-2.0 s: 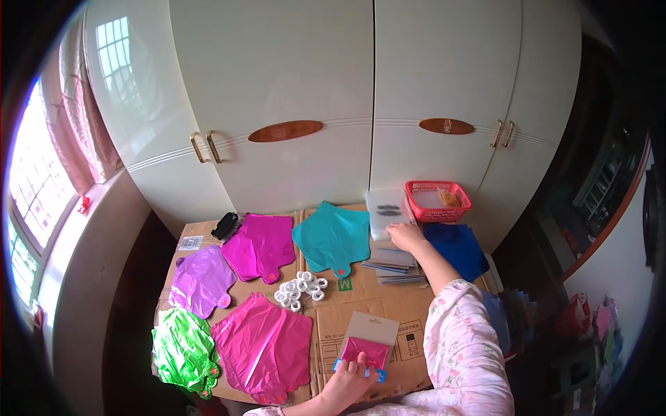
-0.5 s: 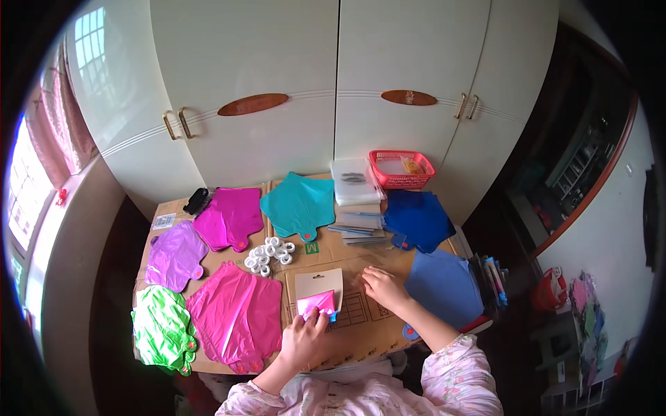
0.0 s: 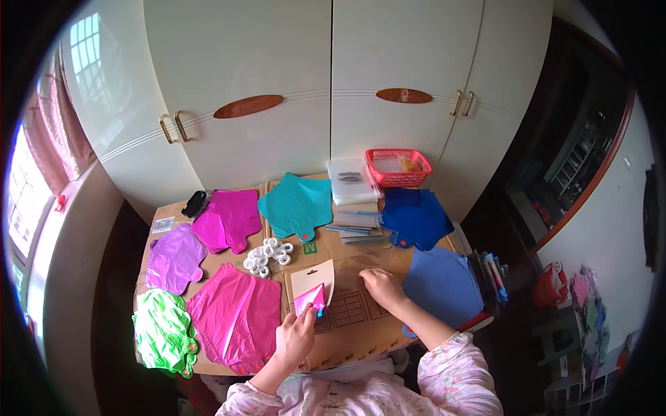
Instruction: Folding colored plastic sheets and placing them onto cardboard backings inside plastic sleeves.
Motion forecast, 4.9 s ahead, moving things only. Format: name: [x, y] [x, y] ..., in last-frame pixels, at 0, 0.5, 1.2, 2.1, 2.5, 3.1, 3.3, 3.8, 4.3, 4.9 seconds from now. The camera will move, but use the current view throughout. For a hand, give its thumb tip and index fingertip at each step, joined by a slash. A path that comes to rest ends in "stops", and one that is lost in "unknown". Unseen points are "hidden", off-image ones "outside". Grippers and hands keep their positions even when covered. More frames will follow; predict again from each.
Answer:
cardboard backing card with folded pink foil: [313, 289] [338, 309] [337, 291] [339, 285] [347, 278] [335, 283] [334, 282] [334, 275] [324, 278] [324, 297]
clear plastic sleeve: [362, 262] [359, 263] [350, 264] [340, 278] [348, 270] [335, 277] [334, 277] [334, 273] [324, 277] [324, 297]
left hand: [310, 327]/[314, 310] [335, 339]/[344, 329] [337, 320]/[346, 309] [336, 323]/[348, 308] [320, 314]/[313, 297] [311, 311]/[313, 314] [309, 311]/[311, 316] [315, 311]/[315, 310] [311, 315]/[309, 312] [302, 326]/[302, 320]
right hand: [366, 278]/[364, 275] [349, 283]/[345, 280] [343, 292]/[340, 287] [354, 311]/[345, 300] [362, 307]/[355, 297] [355, 307]/[349, 306] [355, 306]/[351, 309] [356, 304]/[350, 305] [345, 315]/[352, 295] [381, 289]/[386, 267]

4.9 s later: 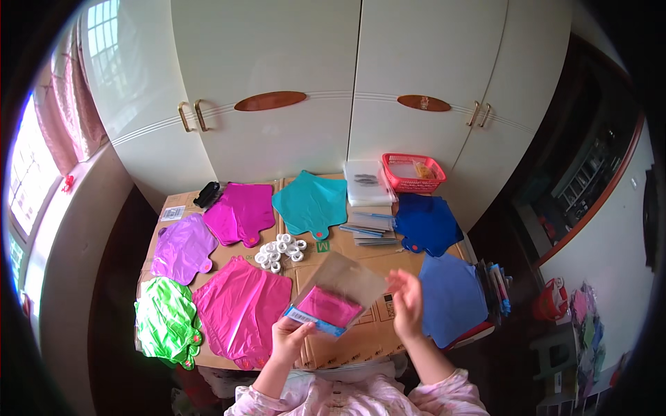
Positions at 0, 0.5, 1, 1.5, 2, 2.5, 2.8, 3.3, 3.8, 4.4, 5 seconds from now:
cardboard backing card with folded pink foil: [335, 296] [339, 318] [339, 318] [339, 300] [340, 296] [341, 294] [340, 292] [337, 290] [337, 291] [335, 290] [340, 291]
clear plastic sleeve: [335, 296] [339, 318] [339, 318] [339, 300] [340, 296] [341, 294] [340, 292] [337, 290] [337, 291] [335, 290] [340, 291]
left hand: [311, 324]/[311, 318] [306, 336]/[307, 329] [308, 333]/[307, 330] [316, 326]/[308, 312] [324, 332]/[330, 322] [331, 331]/[335, 318] [335, 327]/[339, 316] [334, 326]/[336, 316] [337, 322]/[335, 318] [337, 328]/[338, 318] [332, 329]/[337, 319]
right hand: [394, 291]/[399, 269] [375, 298]/[370, 297] [380, 300]/[368, 297] [373, 281]/[367, 275] [350, 268]/[345, 261] [363, 240]/[357, 237] [380, 223]/[377, 224] [377, 230]/[378, 229] [376, 314]/[372, 313] [367, 326]/[369, 317] [367, 323]/[365, 307]

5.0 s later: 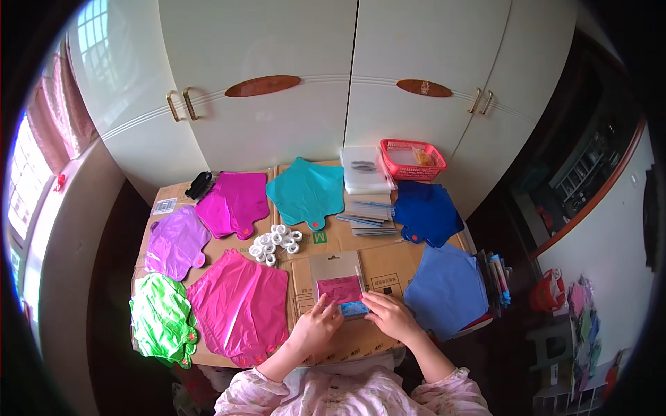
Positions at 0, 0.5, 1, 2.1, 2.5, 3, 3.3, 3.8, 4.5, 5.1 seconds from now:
cardboard backing card with folded pink foil: [338, 284] [339, 283] [339, 285] [337, 285] [337, 285] [337, 286] [338, 286] [339, 284] [349, 281] [490, 252]
clear plastic sleeve: [338, 284] [339, 283] [339, 285] [337, 285] [337, 285] [337, 286] [338, 286] [339, 284] [349, 281] [490, 252]
left hand: [330, 323]/[336, 313] [332, 320]/[336, 311] [363, 327]/[362, 323] [363, 325]/[362, 318] [288, 309]/[285, 310] [313, 326]/[310, 320] [322, 322]/[315, 313] [322, 310]/[308, 305] [322, 308]/[326, 313] [341, 304]/[352, 308]
right hand: [367, 317]/[364, 301] [368, 312]/[363, 303] [376, 309]/[364, 303] [373, 314]/[363, 303] [364, 321]/[363, 304] [363, 320]/[368, 313] [364, 312]/[365, 306] [359, 309]/[363, 292] [372, 308]/[368, 310] [507, 283]/[505, 282]

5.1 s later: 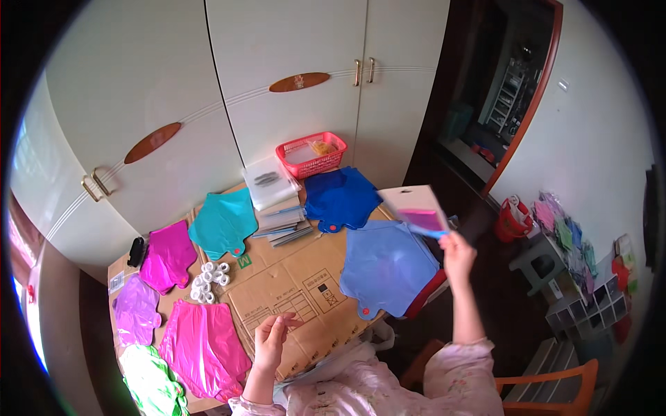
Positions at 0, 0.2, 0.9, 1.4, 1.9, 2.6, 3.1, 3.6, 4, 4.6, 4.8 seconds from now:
cardboard backing card with folded pink foil: [416, 212] [446, 218] [445, 226] hidden hidden hidden hidden hidden hidden hidden hidden
clear plastic sleeve: [416, 212] [446, 218] [445, 226] hidden hidden hidden hidden hidden hidden hidden hidden
pink star foil balloon: [203, 347] [203, 347] [203, 347] [203, 347] [203, 347] [202, 345] [196, 345] [231, 240] [283, 296] [290, 296] [290, 296]
left hand: [280, 316]/[293, 316] [276, 318]/[287, 318] [282, 403]/[280, 394] outside/[238, 415] outside outside [230, 377]/[196, 351] [230, 378]/[195, 347] [252, 352]/[235, 325] [277, 333]/[274, 307] [304, 317]/[303, 293]
right hand: [446, 235]/[444, 235] [467, 231]/[469, 228] [451, 240]/[458, 237] [271, 349]/[262, 343] [222, 393]/[220, 387] [212, 372]/[217, 367] [211, 357]/[206, 355] [282, 254]/[274, 240] [297, 344]/[299, 338] [357, 293]/[361, 289] [360, 289]/[364, 290]

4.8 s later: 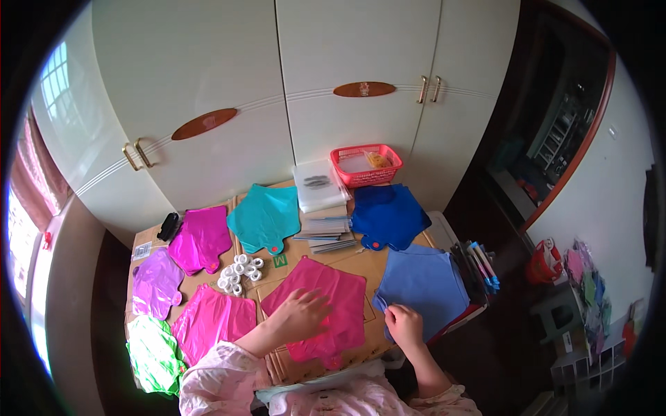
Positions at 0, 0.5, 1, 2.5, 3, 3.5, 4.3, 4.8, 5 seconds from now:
light blue star foil balloon: [423, 289] [425, 288] [486, 238] [402, 208] [442, 187] [335, 141] [270, 209] stops
dark blue star foil balloon: [389, 215] [389, 215] [389, 215] [375, 218] [435, 190] [334, 145] [277, 203] [252, 230] [251, 225]
teal star foil balloon: [264, 216] [264, 216] [264, 216] [264, 216] [264, 216] [264, 216] [264, 216] [256, 239] [258, 235]
left hand: [327, 328]/[331, 305] [372, 316]/[378, 307] [374, 319]/[378, 309] [363, 235]/[363, 227] [371, 240]/[366, 232] [309, 227]/[305, 215] [242, 253]/[241, 247] [246, 246]/[250, 242] [249, 249]/[252, 247]
right hand: [388, 310]/[391, 312] [402, 303]/[402, 307] [504, 220]/[509, 207] [371, 219]/[376, 223] [457, 183]/[465, 180] [307, 174]/[306, 175] [266, 247]/[270, 243] [261, 238]/[264, 234] [262, 234]/[268, 231]

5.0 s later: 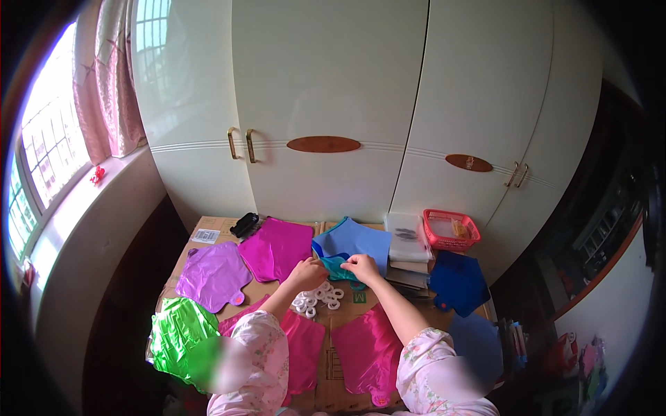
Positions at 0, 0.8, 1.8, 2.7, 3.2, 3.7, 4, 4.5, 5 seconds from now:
light blue star foil balloon: [356, 243] hidden [285, 250] [300, 238] [269, 244] [231, 252] [216, 270] [220, 268] hidden
teal star foil balloon: [338, 266] [424, 197] hidden [266, 237] [350, 173] hidden hidden hidden hidden
magenta star foil balloon: [276, 246] [276, 246] [276, 246] [273, 258] [320, 188] hidden hidden hidden hidden
lilac star foil balloon: [213, 275] [213, 275] [213, 275] [213, 275] [213, 275] [213, 275] [213, 275] [206, 290] [235, 226]
left hand: [325, 276]/[327, 275] [326, 274]/[329, 268] [250, 284]/[250, 280] [273, 280]/[264, 266] [272, 283]/[260, 268] [203, 307]/[197, 292] [204, 315]/[197, 298] [209, 307]/[210, 303] [214, 307]/[201, 286]
right hand: [342, 266]/[347, 265] [433, 175]/[436, 178] [271, 282]/[276, 280] [284, 250]/[287, 251] [346, 182]/[348, 182] [224, 282]/[229, 283] [224, 309]/[228, 308] [223, 297]/[222, 294] [252, 231]/[255, 236]

